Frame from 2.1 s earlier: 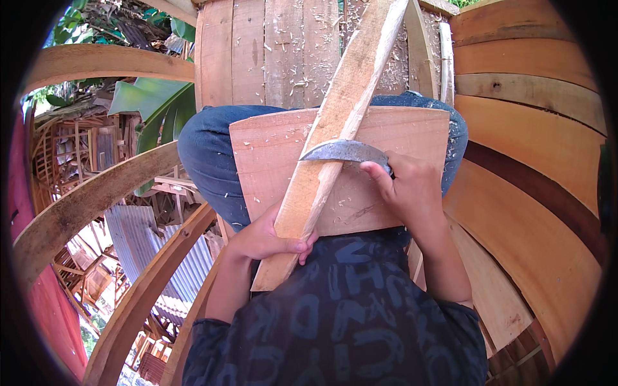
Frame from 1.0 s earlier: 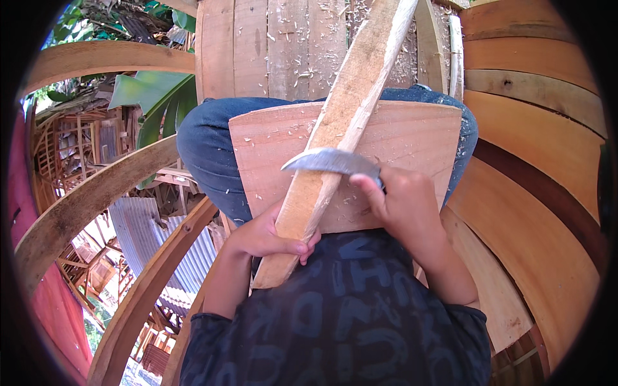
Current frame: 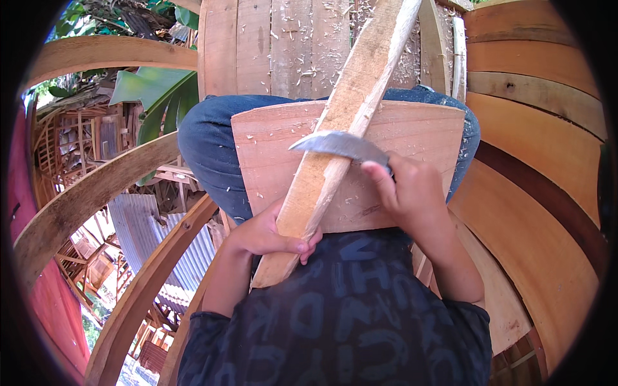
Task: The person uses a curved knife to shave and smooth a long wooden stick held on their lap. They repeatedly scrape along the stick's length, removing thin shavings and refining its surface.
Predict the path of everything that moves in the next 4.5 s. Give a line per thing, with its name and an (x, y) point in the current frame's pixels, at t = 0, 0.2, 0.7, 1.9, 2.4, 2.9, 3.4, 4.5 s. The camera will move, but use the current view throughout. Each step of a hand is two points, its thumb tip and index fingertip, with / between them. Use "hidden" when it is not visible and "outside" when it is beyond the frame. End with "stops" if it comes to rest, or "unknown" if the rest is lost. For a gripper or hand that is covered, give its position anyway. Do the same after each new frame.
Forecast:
long wooden stick: (344, 118) (342, 130) (349, 121) (356, 127) (365, 133) (360, 135) (366, 133) (360, 134)
curved knife: (351, 147) (374, 126) (355, 155) (372, 154) (347, 201) (393, 117) (351, 199) (393, 110)
left hand: (307, 254)/(323, 212) (308, 254)/(322, 212) (311, 254)/(327, 207) (321, 254)/(330, 198) (321, 255)/(334, 198) (324, 255)/(332, 203) (322, 261)/(331, 210) (321, 257)/(330, 208)
right hand: (363, 169)/(388, 178) (370, 165)/(395, 174) (369, 172)/(396, 179) (371, 185)/(407, 187) (370, 193)/(407, 196) (388, 158)/(421, 173) (375, 187)/(412, 192) (392, 145)/(424, 158)

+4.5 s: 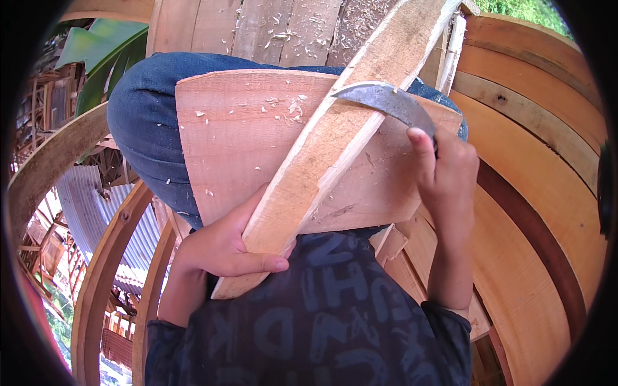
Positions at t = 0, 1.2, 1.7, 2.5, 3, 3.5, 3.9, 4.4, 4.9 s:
long wooden stick: (348, 122) (354, 80) (347, 87) (364, 57) (356, 72) (353, 66) (350, 84) (355, 76) (345, 79)
curved knife: (392, 101) (362, 108) (348, 138) (389, 84) (309, 179) (365, 99) (399, 75) (350, 115) (377, 142)
left hand: (289, 268)/(298, 206) (282, 269)/(292, 222) (279, 266)/(293, 207) (282, 262)/(290, 217) (277, 263)/(289, 221) (278, 263)/(290, 220) (279, 264)/(288, 220) (278, 263)/(290, 219) (269, 267)/(287, 222)
right hand: (386, 142)/(415, 162) (372, 139)/(404, 146) (363, 160)/(397, 164) (397, 112)/(420, 131) (341, 176)/(376, 178) (364, 151)/(399, 156) (404, 102)/(429, 121) (381, 134)/(405, 150) (394, 161)/(415, 170)

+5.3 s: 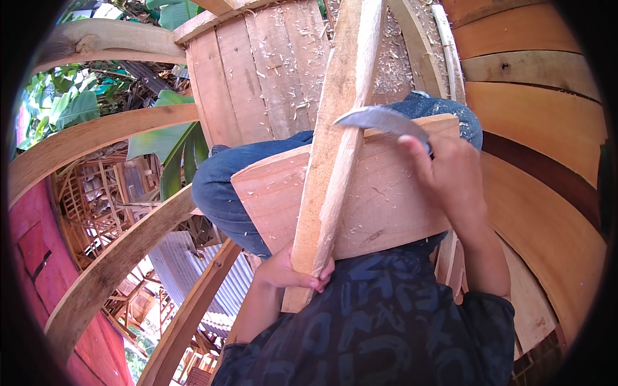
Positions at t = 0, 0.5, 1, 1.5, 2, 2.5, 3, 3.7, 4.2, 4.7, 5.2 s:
long wooden stick: (339, 133) (339, 127) (342, 127) (341, 130) (324, 131) (326, 130) (328, 126) (337, 120) (336, 133) (338, 122) (346, 125)
curved knife: (390, 121) (369, 145) (333, 224) (340, 188) (310, 171) (308, 177) (335, 175) (362, 145) (329, 221) (358, 138) (327, 223)
left hand: (315, 288)/(333, 253) (316, 286)/(333, 253) (316, 286)/(334, 253) (317, 286)/(334, 251) (308, 288)/(329, 243) (327, 270)/(304, 232) stops
right hand: (394, 152)/(424, 160) (375, 175)/(411, 177) (355, 219)/(391, 213) (357, 201)/(388, 199) (317, 217)/(340, 182) (309, 223)/(339, 187) (344, 195)/(386, 189) (364, 170)/(400, 170) (345, 212)/(384, 202) (357, 181)/(394, 181) (343, 216)/(384, 206)

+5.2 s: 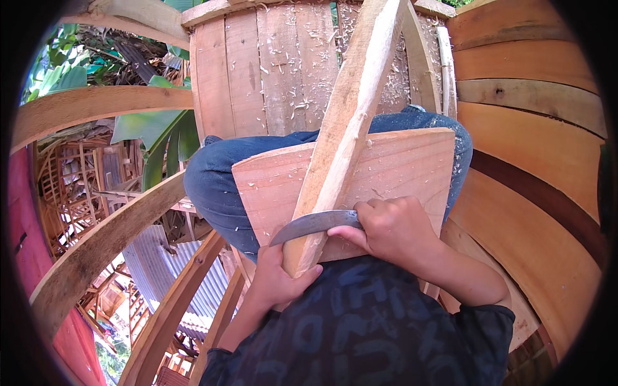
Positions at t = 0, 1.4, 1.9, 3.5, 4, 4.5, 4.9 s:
long wooden stick: (348, 127) (351, 126) (352, 130) (355, 127) (316, 111) (328, 109) (350, 128)
curved knife: (324, 221) (405, 117) (339, 218) (445, 95) (437, 107) (428, 105) (415, 73)
left hand: (319, 267)/(298, 226) (323, 265)/(302, 231) (325, 263)/(303, 229) (325, 263)/(306, 225) (287, 280)/(266, 249) (259, 285)/(241, 268) (256, 284)/(239, 266)
right hand: (342, 215)/(380, 207) (411, 140)/(434, 161) (357, 215)/(397, 209) (433, 117)/(442, 152) (419, 128)/(416, 144) (404, 128)/(401, 139) (389, 107)/(396, 116)

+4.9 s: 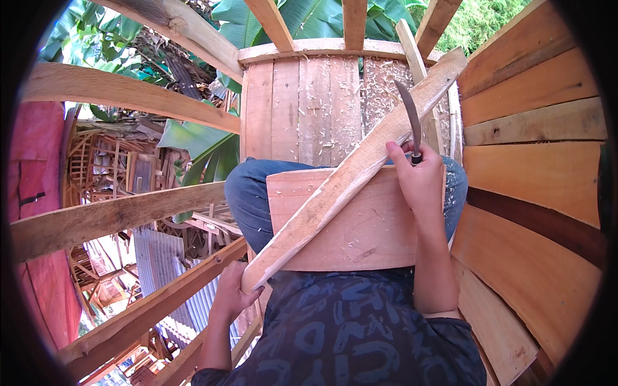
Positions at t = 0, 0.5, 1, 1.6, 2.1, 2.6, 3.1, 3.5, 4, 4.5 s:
curved knife: (413, 118) (413, 107) (421, 105) (407, 81) (373, 200) (362, 221) (368, 220) (371, 211) (357, 227) (460, 168)
left hand: (263, 290)/(252, 270) (263, 292)/(248, 271) (284, 287)/(261, 262) (320, 273)/(300, 230) (321, 262)/(309, 224) (324, 260)/(307, 235) stops
right hand: (390, 143)/(399, 153) (394, 134)/(402, 143) (394, 137)/(404, 136) (384, 114)/(398, 119) (371, 208)/(400, 220) (364, 230)/(393, 230) (377, 224)/(408, 232) (377, 215)/(410, 222) (368, 230)/(397, 238) (451, 188)/(466, 215)

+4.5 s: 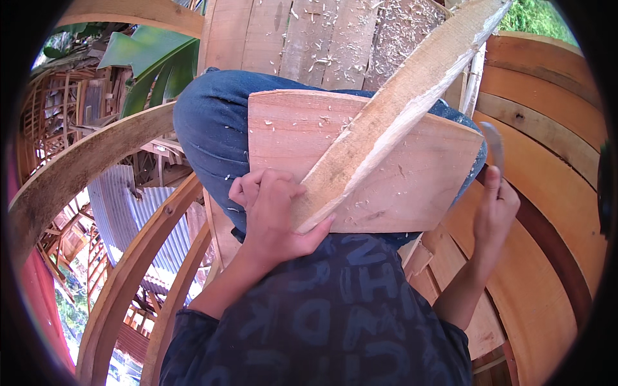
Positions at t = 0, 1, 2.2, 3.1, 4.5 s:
long wooden stick: (392, 112) (375, 118) (399, 117) (412, 110) hidden
curved knife: (495, 148) (451, 155) (384, 165) (435, 134) (438, 143)
left hand: (323, 219)/(301, 188) (319, 223)/(298, 199) (325, 228)/(301, 188) (330, 233)/(302, 197) unknown
right hand: (485, 167)/(483, 197) (444, 178)/(453, 202) (393, 184)/(427, 194) (424, 170)/(450, 188) (423, 184)/(444, 192)

